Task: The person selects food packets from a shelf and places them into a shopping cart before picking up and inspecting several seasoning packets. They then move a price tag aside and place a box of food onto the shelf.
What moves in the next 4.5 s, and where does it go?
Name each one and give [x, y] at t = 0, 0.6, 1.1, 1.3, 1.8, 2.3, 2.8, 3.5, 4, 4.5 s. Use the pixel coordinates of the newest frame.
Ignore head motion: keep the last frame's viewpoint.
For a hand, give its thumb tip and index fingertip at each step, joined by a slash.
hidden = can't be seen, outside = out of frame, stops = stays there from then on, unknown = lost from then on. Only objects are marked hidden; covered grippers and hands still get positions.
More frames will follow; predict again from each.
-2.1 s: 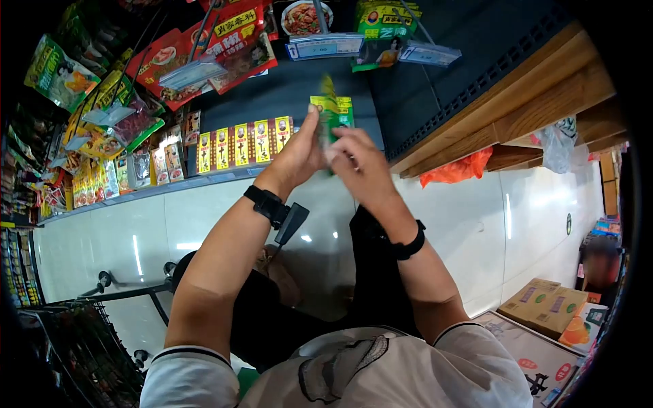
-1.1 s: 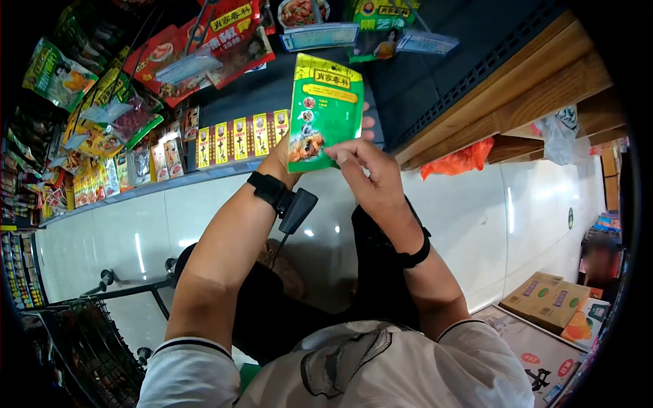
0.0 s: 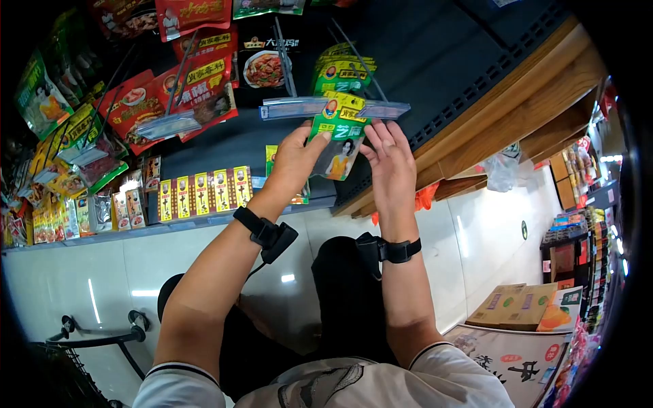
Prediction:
green and yellow seasoning packet: [338, 136] [355, 128] [354, 127] [355, 125] [352, 110] stops
green and yellow seasoning packet: [276, 168] [276, 168] [276, 168] [276, 168] [276, 168] [276, 168] [288, 178] [296, 178] [294, 173] [313, 162]
left hand: [329, 134]/[327, 130] [344, 129]/[344, 119] [344, 127]/[342, 121] [346, 127]/[342, 123] [325, 123]/[314, 112] [269, 150]/[262, 145] [274, 161]/[268, 157] [280, 163]/[291, 177] [293, 161]/[323, 168] [300, 149]/[304, 149]
right hand: [390, 140]/[388, 122] [409, 135]/[401, 130] [404, 134]/[395, 129] [403, 136]/[393, 129] [388, 146]/[373, 134] [310, 187]/[311, 188] [307, 196]/[309, 197] [302, 201]/[305, 197] [283, 238]/[287, 229] [332, 184]/[330, 176]

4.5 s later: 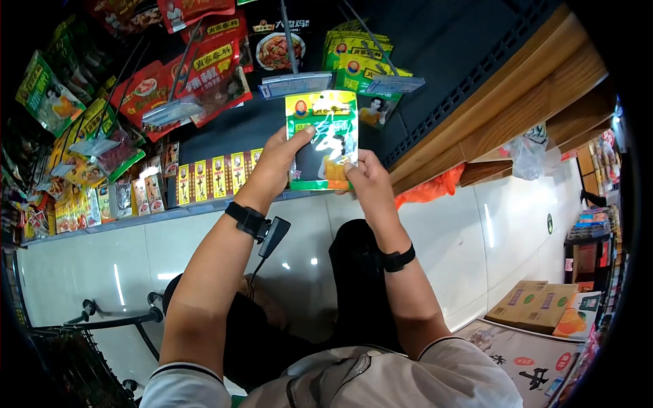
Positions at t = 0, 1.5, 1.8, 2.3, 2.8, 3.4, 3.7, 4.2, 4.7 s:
green and yellow seasoning packet: [321, 141] [359, 100] [357, 83] [357, 71] stops
green and yellow seasoning packet: [292, 143] [292, 143] [292, 143] [292, 143] [292, 143] [305, 156] [305, 156] [312, 157] [305, 148]
left hand: [310, 128]/[316, 128] [361, 103]/[356, 93] [350, 103]/[338, 89] [319, 125]/[310, 113] [293, 146]/[286, 140] [292, 159]/[285, 155] [294, 159]/[286, 156] [293, 148]/[305, 159] [301, 149]/[325, 156]
right hand: [345, 165]/[344, 157] [415, 111]/[410, 107] [387, 100]/[381, 84] [371, 92]/[369, 75] [328, 164]/[331, 166] [320, 173]/[325, 179] [318, 168]/[321, 174] [320, 184]/[324, 184] [307, 200]/[306, 188]

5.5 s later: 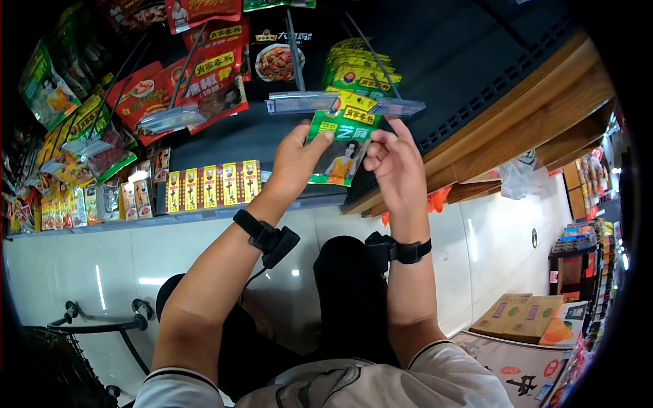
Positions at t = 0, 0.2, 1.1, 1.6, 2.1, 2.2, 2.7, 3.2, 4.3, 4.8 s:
green and yellow seasoning packet: [341, 139] [349, 135] [361, 124] [361, 94] [351, 92] [350, 93] [350, 100] stops
left hand: [330, 134]/[328, 130] [345, 134]/[342, 128] [354, 122]/[347, 115] [336, 127]/[321, 112] [316, 143]/[305, 131] [314, 146]/[303, 134] [293, 162]/[281, 151] [237, 189]/[228, 179] [89, 285]/[98, 282] [103, 365]/[108, 361]
right hand: [394, 137]/[388, 115] [412, 134]/[408, 125] [407, 133]/[400, 127] [381, 112]/[375, 95] [365, 95]/[368, 80] [365, 98]/[368, 84] [341, 127]/[335, 119] [315, 201]/[318, 193] [318, 198]/[314, 190] [319, 197]/[316, 190]

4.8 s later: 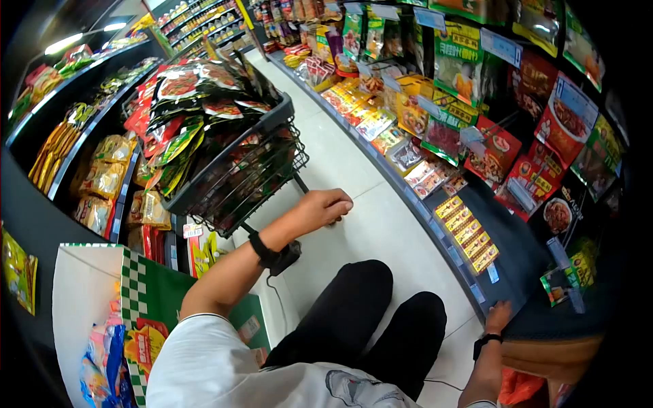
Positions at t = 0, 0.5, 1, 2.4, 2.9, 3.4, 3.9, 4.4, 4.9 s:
stack of black seasoning packets with a dish picture: [216, 73] [216, 73] [216, 73] [179, 87] [178, 89] [176, 91] [178, 89] [178, 90] [174, 86]
bunch of black and gold seasoning packets: [248, 71] [248, 71] [248, 71] [248, 71] [248, 71] [248, 71] [239, 62] [241, 67] [256, 59]
left hand: [349, 204]/[348, 207] [153, 84]/[149, 83] [162, 85]/[162, 100] [168, 91]/[166, 102] [166, 98]/[159, 109] [162, 99]/[168, 105] [165, 95]/[168, 97] [165, 98]/[170, 93] [158, 100]/[158, 94]
right hand: [494, 310]/[498, 305] [494, 310]/[498, 304] [493, 309]/[497, 306] [492, 310]/[498, 305] [450, 275]/[458, 262] [322, 120]/[331, 96] [225, 97]/[244, 53] [228, 88]/[241, 66] [247, 60]/[255, 61]

